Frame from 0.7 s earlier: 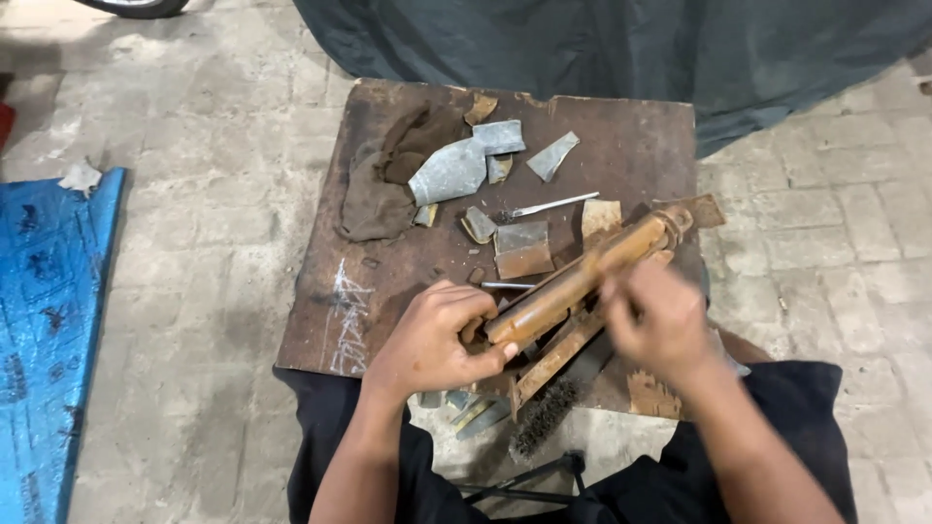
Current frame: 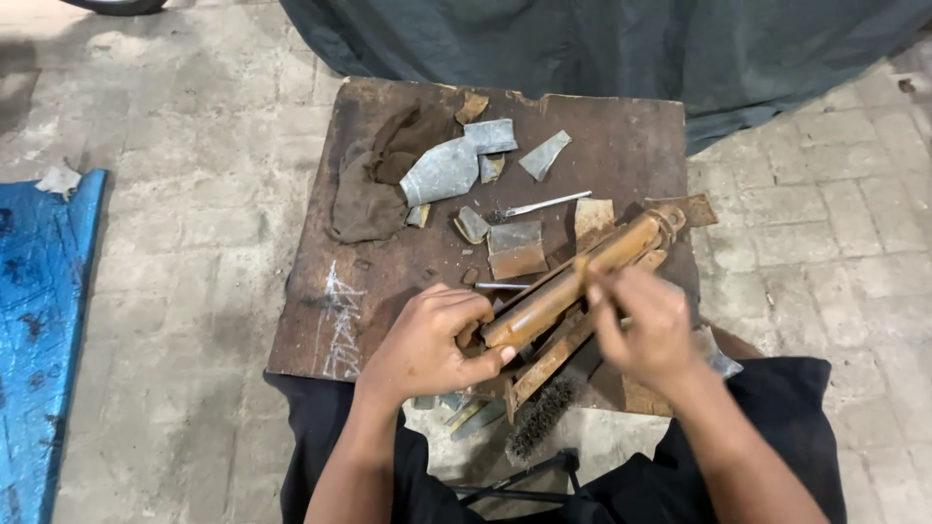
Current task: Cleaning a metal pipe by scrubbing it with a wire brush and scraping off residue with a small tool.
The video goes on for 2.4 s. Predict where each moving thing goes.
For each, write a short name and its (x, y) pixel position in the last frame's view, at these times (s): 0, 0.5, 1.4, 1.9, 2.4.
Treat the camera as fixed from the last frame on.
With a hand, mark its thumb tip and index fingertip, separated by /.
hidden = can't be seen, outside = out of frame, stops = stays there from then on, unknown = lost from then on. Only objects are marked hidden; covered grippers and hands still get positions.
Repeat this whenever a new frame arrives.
small rust-colored sandpaper piece: (584, 269) (584, 266) (668, 208) stops
right hand: (601, 281)/(594, 279) (606, 273)/(597, 275) (678, 224)/(670, 213) (677, 235)/(669, 224) (682, 238)/(677, 212)

